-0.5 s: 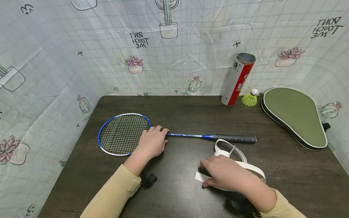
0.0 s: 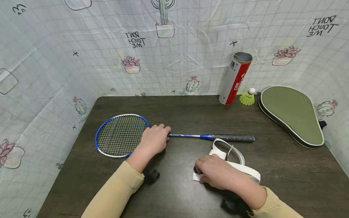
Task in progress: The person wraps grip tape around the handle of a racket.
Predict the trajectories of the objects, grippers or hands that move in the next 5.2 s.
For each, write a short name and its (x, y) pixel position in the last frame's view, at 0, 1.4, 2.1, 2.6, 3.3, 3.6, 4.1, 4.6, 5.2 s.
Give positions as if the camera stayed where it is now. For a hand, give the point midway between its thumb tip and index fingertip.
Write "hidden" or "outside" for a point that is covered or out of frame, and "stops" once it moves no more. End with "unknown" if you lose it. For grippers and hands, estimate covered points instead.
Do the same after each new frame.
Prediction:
blue and white badminton racket: (173, 135) (172, 132) (168, 120) (159, 114) (162, 115) (161, 116) (155, 118) (157, 120) (158, 121)
white grip tape: (230, 163) (230, 160) (224, 163) (220, 153) (215, 151) stops
left hand: (175, 135) (174, 132) (173, 122) (161, 117) (162, 117) (162, 117) (179, 113) (200, 117) (201, 117)
right hand: (207, 177) (207, 168) (218, 140) (221, 127) (217, 116) (217, 113) (213, 116) (215, 118) (214, 119)

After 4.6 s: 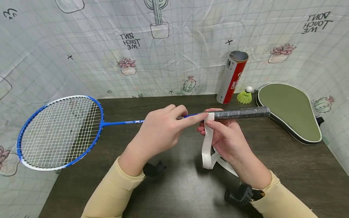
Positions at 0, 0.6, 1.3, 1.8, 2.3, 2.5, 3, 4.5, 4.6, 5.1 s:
blue and white badminton racket: (153, 121) (154, 122) (153, 125) (152, 126) (152, 126) (153, 126) (154, 126) (150, 129) stops
left hand: (197, 117) (198, 117) (201, 121) (201, 120) (199, 121) (201, 121) (201, 120) (188, 128) stops
right hand: (212, 117) (211, 119) (210, 120) (212, 119) (212, 116) (212, 116) (213, 116) (201, 128) stops

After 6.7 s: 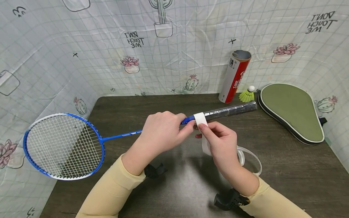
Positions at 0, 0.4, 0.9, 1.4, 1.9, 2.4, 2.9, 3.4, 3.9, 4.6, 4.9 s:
blue and white badminton racket: (153, 129) (152, 128) (155, 130) (153, 129) (156, 122) (152, 122) (151, 121) (151, 122) (150, 124) (149, 122) (151, 124)
white grip tape: (206, 144) (205, 143) (206, 143) (206, 144) (210, 143) (206, 140) (206, 136) (205, 133) (204, 133) (203, 126) (204, 123)
left hand: (190, 127) (189, 126) (191, 128) (191, 129) (190, 120) (175, 120) (175, 119) (176, 119) (175, 121) stops
right hand: (204, 127) (203, 127) (204, 127) (205, 120) (213, 121) (207, 124) (204, 126) (204, 127) (204, 124) (204, 126) (207, 126)

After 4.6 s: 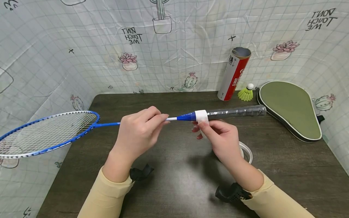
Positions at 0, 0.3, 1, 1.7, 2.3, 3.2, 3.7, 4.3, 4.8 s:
blue and white badminton racket: (148, 121) (150, 123) (154, 116) (151, 117) (151, 119) stops
white grip tape: (203, 125) (204, 122) (212, 119) (210, 119) (209, 119) (211, 120) (210, 118) stops
left hand: (174, 119) (174, 120) (167, 115) (167, 114) (164, 117) (168, 122) (166, 117) stops
right hand: (204, 124) (206, 125) (214, 120) (214, 121) (211, 117) (213, 117) (211, 122) (214, 122) (214, 120)

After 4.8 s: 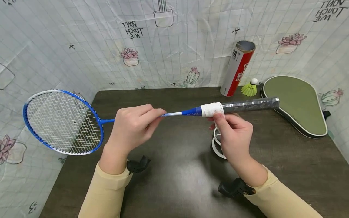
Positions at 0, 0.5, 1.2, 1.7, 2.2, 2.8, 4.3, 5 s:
blue and white badminton racket: (155, 116) (161, 110) (157, 107) (158, 109) (154, 109) (154, 109) (153, 109) (147, 104)
white grip tape: (214, 113) (222, 108) (219, 107) (220, 107) (218, 108) (218, 107) (219, 106) (216, 104)
left hand: (168, 114) (161, 108) (161, 105) (160, 108) (155, 109) (158, 107) (156, 108) (153, 103)
right hand: (217, 117) (226, 113) stops

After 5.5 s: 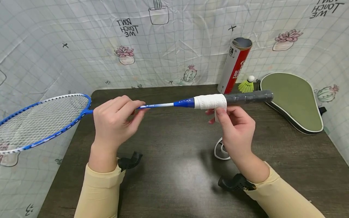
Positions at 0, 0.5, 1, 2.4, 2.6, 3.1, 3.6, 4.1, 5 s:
right hand: (222, 112) (223, 111) (225, 111) (224, 109) (226, 109) (226, 108) (227, 107) stops

